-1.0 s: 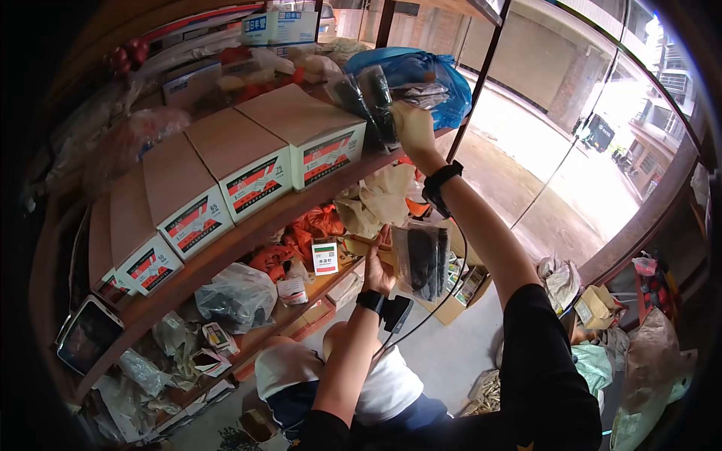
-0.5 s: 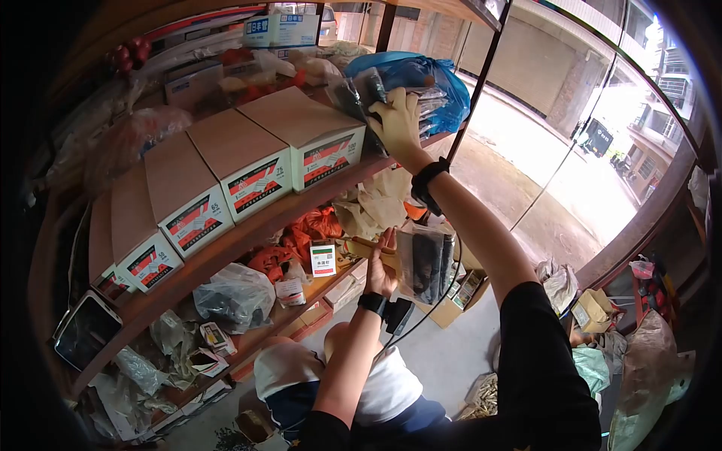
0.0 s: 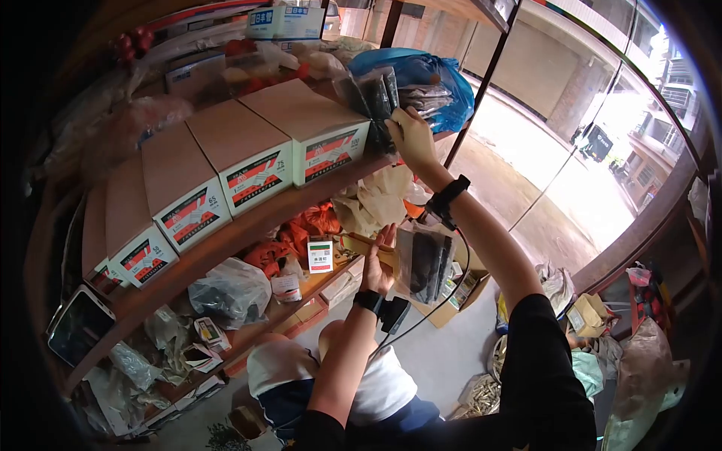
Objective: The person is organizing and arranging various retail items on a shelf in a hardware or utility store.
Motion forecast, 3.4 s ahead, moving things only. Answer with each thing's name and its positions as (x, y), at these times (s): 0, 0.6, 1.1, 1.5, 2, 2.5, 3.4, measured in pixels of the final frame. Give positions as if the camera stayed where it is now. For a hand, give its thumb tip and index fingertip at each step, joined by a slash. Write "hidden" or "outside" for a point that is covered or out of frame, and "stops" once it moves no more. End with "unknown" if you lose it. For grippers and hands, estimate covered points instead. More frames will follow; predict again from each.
wide wrapped paintbrush with yellow wooden handle: (417, 263) (423, 263) (416, 261) (405, 253) (431, 246) (427, 256) (408, 86)
left hand: (379, 234)/(388, 224) (385, 236)/(392, 227) (378, 235)/(385, 225) (367, 232)/(372, 233) (387, 233)/(404, 228) (396, 234)/(408, 225) unknown
right hand: (392, 120)/(398, 118) (385, 125)/(390, 119) (385, 133)/(390, 131) (432, 261)/(431, 231) (446, 251)/(446, 240) (438, 262)/(433, 251) (423, 96)/(427, 81)

